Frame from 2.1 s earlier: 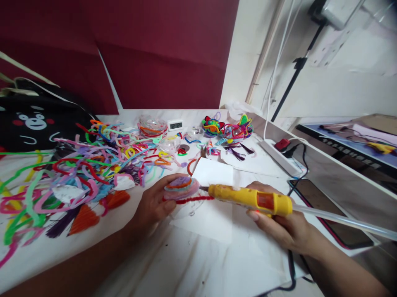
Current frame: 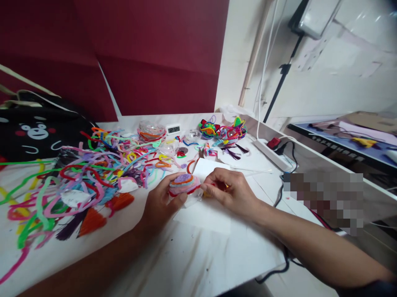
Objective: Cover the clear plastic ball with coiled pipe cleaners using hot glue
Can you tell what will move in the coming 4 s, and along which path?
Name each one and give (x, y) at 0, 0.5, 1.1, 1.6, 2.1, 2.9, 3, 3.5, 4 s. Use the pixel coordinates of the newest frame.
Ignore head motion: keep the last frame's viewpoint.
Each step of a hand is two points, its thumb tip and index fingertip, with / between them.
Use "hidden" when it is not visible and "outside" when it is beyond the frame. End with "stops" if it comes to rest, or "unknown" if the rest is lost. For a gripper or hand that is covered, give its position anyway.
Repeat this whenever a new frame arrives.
clear plastic ball with coiled pipe cleaners: (185, 186) (184, 188) (186, 193) (188, 196) (190, 196) (194, 205) (192, 201) (197, 187) (195, 185)
left hand: (188, 190)/(184, 175) (184, 192)/(183, 176) (183, 201)/(187, 182) (184, 206)/(190, 184) (185, 208)/(192, 186) (185, 212)/(193, 185) (184, 209)/(190, 185) (185, 188)/(184, 178) (188, 190)/(190, 172)
right hand: (197, 185)/(206, 193) (197, 187)/(207, 192) (199, 197)/(209, 196) (201, 204)/(212, 200) (202, 203)/(211, 199) (209, 221)/(201, 190) (208, 218)/(202, 188) (209, 201)/(203, 186) (196, 201)/(203, 184)

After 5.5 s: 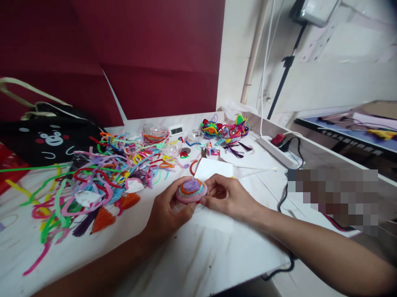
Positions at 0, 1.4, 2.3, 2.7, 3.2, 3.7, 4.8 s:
clear plastic ball with coiled pipe cleaners: (190, 192) (190, 194) (191, 192) (185, 184) (182, 181) (173, 175) (182, 184)
yellow hot glue gun: (220, 195) (220, 195) (224, 190) (225, 188) (225, 188) (226, 185) (238, 161)
left hand: (195, 201)/(193, 181) (195, 204)/(193, 184) (195, 201)/(192, 180) (191, 191)/(185, 174) (186, 185)/(181, 171) (177, 178)/(172, 166) (183, 182)/(185, 172)
right hand: (192, 207)/(203, 193) (198, 206)/(203, 197) (195, 206)/(204, 195) (225, 188)/(230, 187) (232, 202)/(239, 197) (233, 197)/(240, 197) (228, 176)/(233, 176)

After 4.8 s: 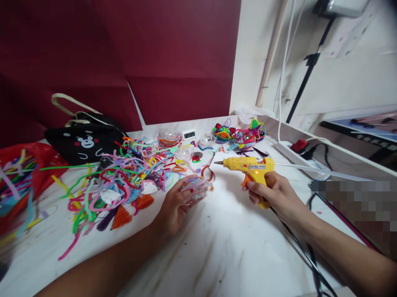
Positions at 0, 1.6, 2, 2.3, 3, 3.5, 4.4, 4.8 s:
yellow hot glue gun: (252, 169) hidden (241, 196) (242, 197) (244, 200) (243, 201) stops
left hand: (195, 188)/(197, 177) (201, 191)/(195, 176) (202, 193)/(195, 177) (202, 193)/(196, 177) (203, 192)/(196, 178) (202, 193)/(195, 178) stops

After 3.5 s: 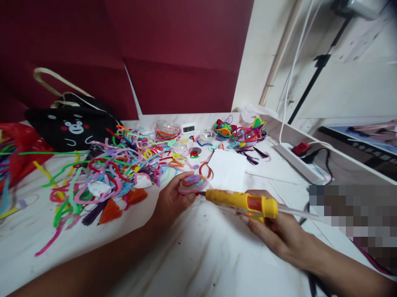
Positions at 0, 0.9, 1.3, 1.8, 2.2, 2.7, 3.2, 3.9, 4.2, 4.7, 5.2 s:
clear plastic ball with coiled pipe cleaners: (192, 185) (193, 186) (192, 186) (191, 186) (191, 186) (189, 183) (186, 181) (203, 179) (213, 182) (209, 186) (212, 188)
yellow hot glue gun: (244, 203) (244, 206) (244, 206) (245, 207) (247, 206) (250, 180) (238, 192) (242, 195) (252, 203) stops
left hand: (201, 191)/(193, 175) (199, 193)/(193, 175) (198, 194)/(194, 176) (196, 193)/(193, 175) (195, 193)/(193, 175) (191, 189)/(190, 174) (190, 188)/(186, 170) (207, 189)/(199, 167) (217, 192)/(208, 164) (212, 197)/(205, 169) (215, 200)/(209, 174)
right hand: (246, 223)/(241, 215) (250, 222)/(242, 217) (250, 222)/(243, 217) (249, 222)/(243, 217) (247, 224)/(241, 216) (243, 199)/(246, 197) (235, 206)/(241, 201) (239, 195)/(236, 195) (227, 206)/(225, 178) (218, 201)/(220, 179) (219, 203)/(225, 181)

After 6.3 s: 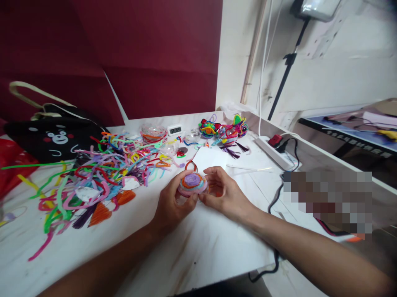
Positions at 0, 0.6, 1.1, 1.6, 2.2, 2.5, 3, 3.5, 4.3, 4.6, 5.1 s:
clear plastic ball with coiled pipe cleaners: (192, 185) (193, 186) (185, 199) (182, 215) (184, 220) (184, 220) (184, 220) (185, 219) (190, 220) (189, 220) (189, 223)
left hand: (197, 193)/(193, 174) (197, 192)/(193, 173) (188, 207)/(181, 181) (182, 226)/(177, 193) (185, 233)/(182, 198) (183, 234)/(180, 199) (186, 234)/(179, 198) (189, 231)/(187, 193) (195, 233)/(195, 194) (197, 234)/(195, 194) (199, 242)/(197, 196)
right hand: (197, 197)/(203, 176) (194, 195)/(204, 177) (194, 210)/(193, 191) (192, 225)/(183, 206) (191, 231)/(183, 210) (191, 229)/(181, 207) (190, 231)/(182, 210) (192, 231)/(182, 214) (192, 233)/(177, 211) (191, 232)/(176, 213) (189, 235)/(181, 219)

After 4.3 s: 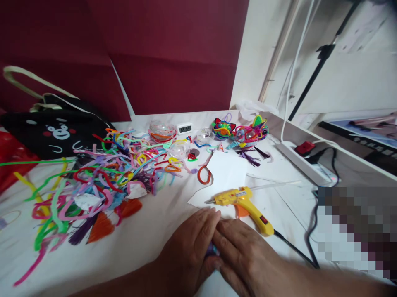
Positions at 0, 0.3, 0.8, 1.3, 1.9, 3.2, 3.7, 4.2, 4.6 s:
left hand: (218, 265)/(218, 216) (221, 268)/(219, 216) (224, 280)/(221, 217) (228, 289)/(220, 213) unknown
right hand: (213, 263)/(194, 233) (212, 263)/(194, 236) (209, 266)/(199, 243) (211, 270)/(202, 233) unknown

